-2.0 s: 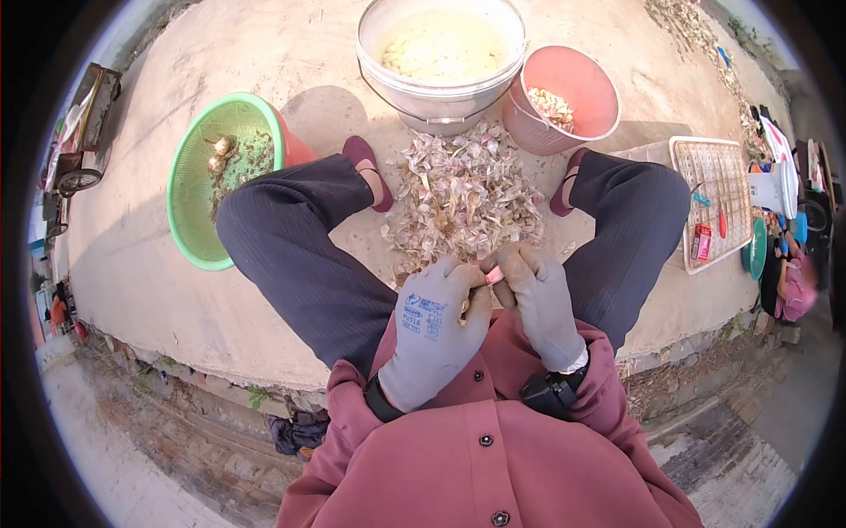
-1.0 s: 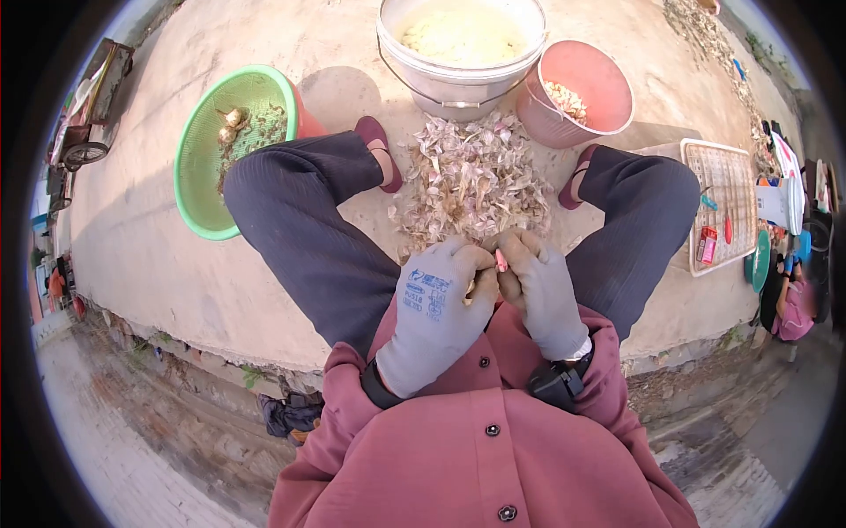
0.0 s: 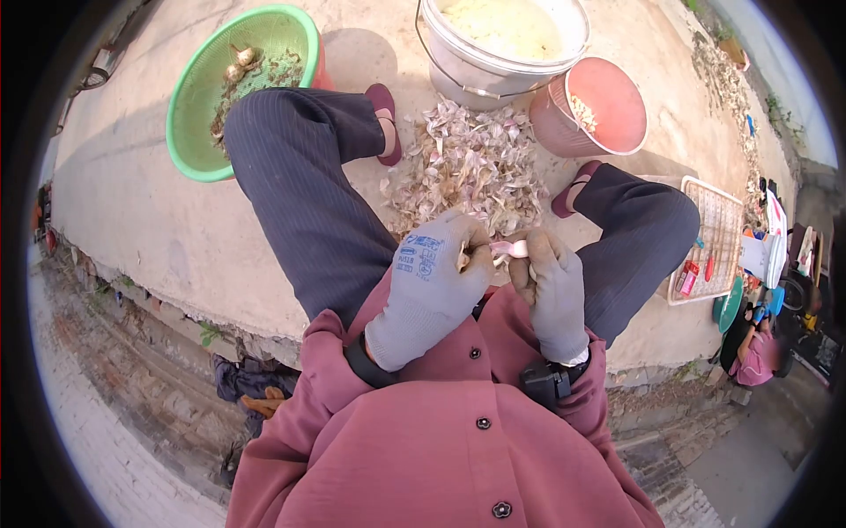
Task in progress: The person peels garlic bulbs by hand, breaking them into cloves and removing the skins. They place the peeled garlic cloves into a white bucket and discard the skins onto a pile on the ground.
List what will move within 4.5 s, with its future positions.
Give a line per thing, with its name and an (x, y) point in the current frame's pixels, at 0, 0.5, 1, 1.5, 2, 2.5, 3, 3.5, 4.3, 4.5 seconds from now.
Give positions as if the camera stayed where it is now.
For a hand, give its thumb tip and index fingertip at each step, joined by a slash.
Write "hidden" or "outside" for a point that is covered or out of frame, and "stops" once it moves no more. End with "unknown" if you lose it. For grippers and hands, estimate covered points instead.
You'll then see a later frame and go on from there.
pinkish garlic clove: (514, 248) (513, 245) (516, 257) (519, 273) (517, 237) (512, 248) (507, 260) (507, 262) (509, 261) (510, 269)
left hand: (477, 248)/(477, 243) (507, 259)/(501, 239) (505, 267)/(508, 249) (500, 284)/(509, 264) (502, 250)/(504, 231) (488, 258)/(496, 245) (488, 265)/(489, 257) (490, 265)/(488, 261) (483, 250)/(479, 242) (496, 272)/(492, 250)
right hand: (530, 235)/(510, 252) (527, 236)/(520, 236) (534, 238)/(519, 244) (525, 240)/(510, 254) (530, 236)/(519, 223) (524, 246)/(509, 234) (521, 254)/(504, 239) (518, 260)/(502, 242) (511, 269)/(501, 245) (520, 256)/(507, 250)

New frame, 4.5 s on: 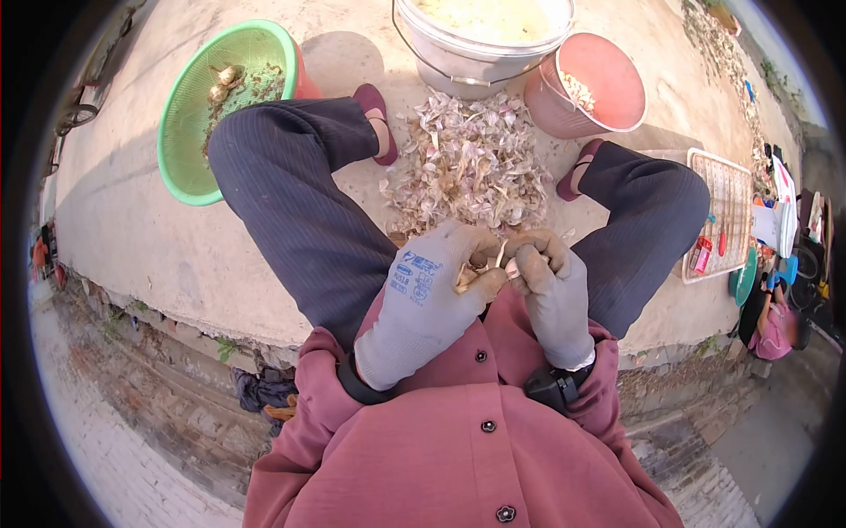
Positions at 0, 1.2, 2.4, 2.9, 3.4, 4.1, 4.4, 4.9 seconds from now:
garlic bulb: (465, 277) (458, 271) (462, 252) (481, 259) (460, 236) (465, 226) (493, 234) (488, 233)
pinkish garlic clove: (510, 268) (505, 262) hidden hidden (566, 192) hidden hidden hidden
left hand: (494, 272)/(489, 249) (476, 258)/(475, 251) (475, 234)/(482, 221) (504, 249)/(497, 235) (451, 222)/(460, 212) (469, 257)/(464, 181) (495, 248)/(485, 171) (484, 256)/(485, 176)
right hand: (520, 253)/(507, 247) (514, 257)/(504, 230) (530, 220)/(516, 201) (518, 218)/(478, 231) (582, 166)/(560, 150) (491, 215)/(495, 162) (497, 245)/(510, 197) (512, 219)/(510, 199)

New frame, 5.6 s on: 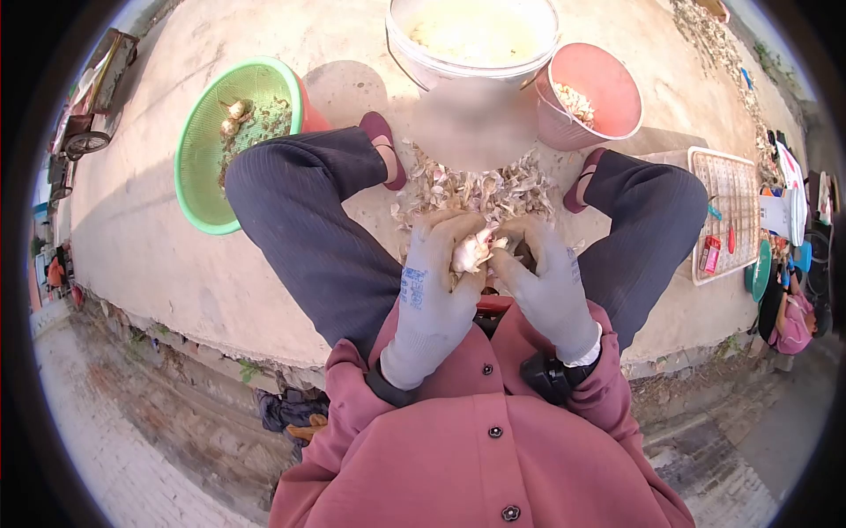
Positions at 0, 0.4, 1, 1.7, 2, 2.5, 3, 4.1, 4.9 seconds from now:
garlic bulb: (473, 251) (473, 253) (478, 265) (482, 269) (485, 265) (461, 267) (484, 283) (485, 293) (443, 264)
small slender garlic clove: hidden hidden hidden hidden hidden (515, 253) (508, 270) (507, 281) (511, 272)
left hand: (473, 261)/(473, 222) (472, 269)/(475, 224) (486, 276)/(483, 234) (482, 284)/(487, 243) (490, 280)/(491, 239) (474, 272)/(475, 252) (496, 281)/(496, 263) (492, 285)/(496, 275) (468, 261)/(467, 246)
right hand: (495, 258)/(500, 240) (506, 242)/(495, 239) (502, 251)/(497, 251) (499, 285)/(504, 269) (510, 267)/(508, 268) (537, 235)/(498, 247) (511, 256)/(502, 272) (511, 253)/(515, 283) (509, 282)/(502, 256)

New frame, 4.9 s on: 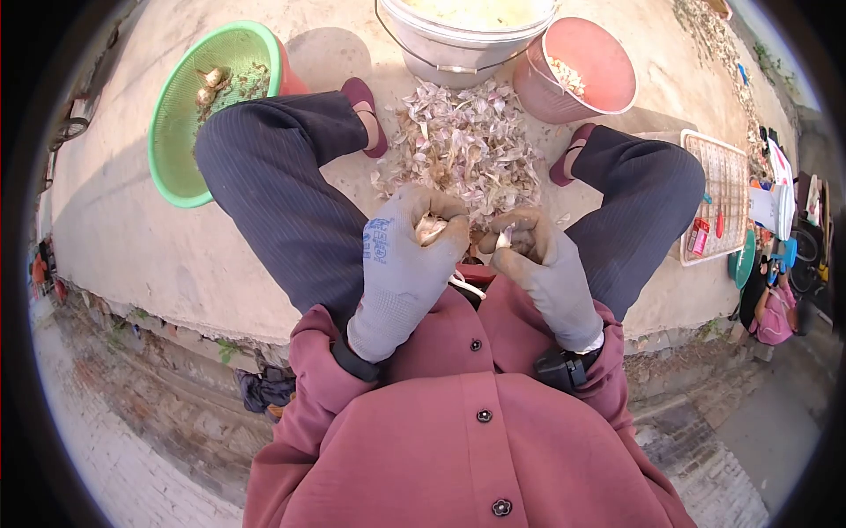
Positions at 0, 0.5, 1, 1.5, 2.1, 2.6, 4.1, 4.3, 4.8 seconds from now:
garlic bulb: (430, 230) (457, 251) (454, 247) (483, 254) (443, 196) (460, 208) (487, 258) (479, 251) (459, 255)
small slender garlic clove: (504, 240) (498, 242) (493, 242) (507, 209) outside hidden hidden hidden hidden
left hand: (457, 227)/(456, 210) (480, 250)/(480, 230) (475, 242)/(473, 239) (494, 249)/(493, 240) (448, 218)/(444, 176) (458, 229)/(445, 142) (496, 265)/(496, 173) (498, 262)/(500, 180) (485, 249)/(485, 231)
right hand: (501, 251)/(494, 223) (498, 253)/(499, 215) (501, 249)/(489, 225) (516, 208)/(502, 195) outside (477, 204)/(475, 172) (508, 211)/(493, 174) (527, 198)/(494, 185) (520, 194)/(491, 177)

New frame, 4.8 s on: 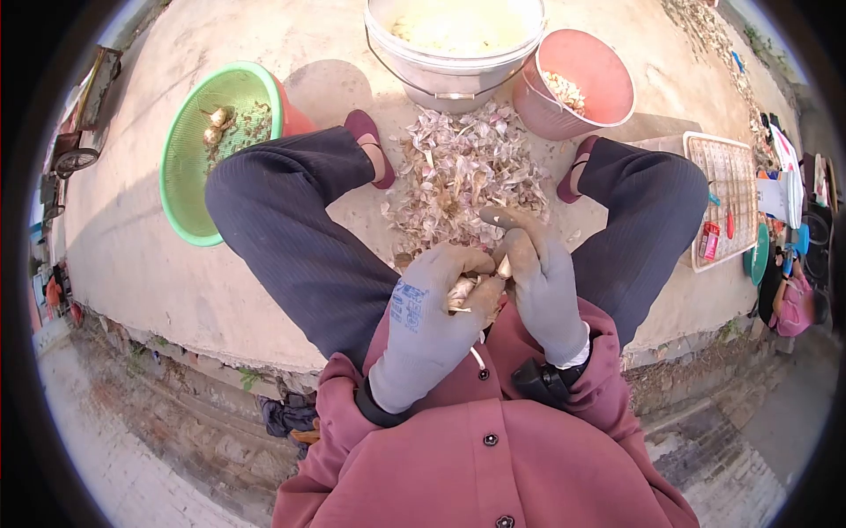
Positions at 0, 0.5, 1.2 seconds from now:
garlic bulb: (460, 292) (469, 293) (419, 273)
left hand: (484, 285)/(484, 267) (480, 281)/(483, 269) (447, 261)/(443, 251)
right hand: (515, 229)/(487, 212) (501, 244)/(476, 225) (500, 263)/(485, 240)

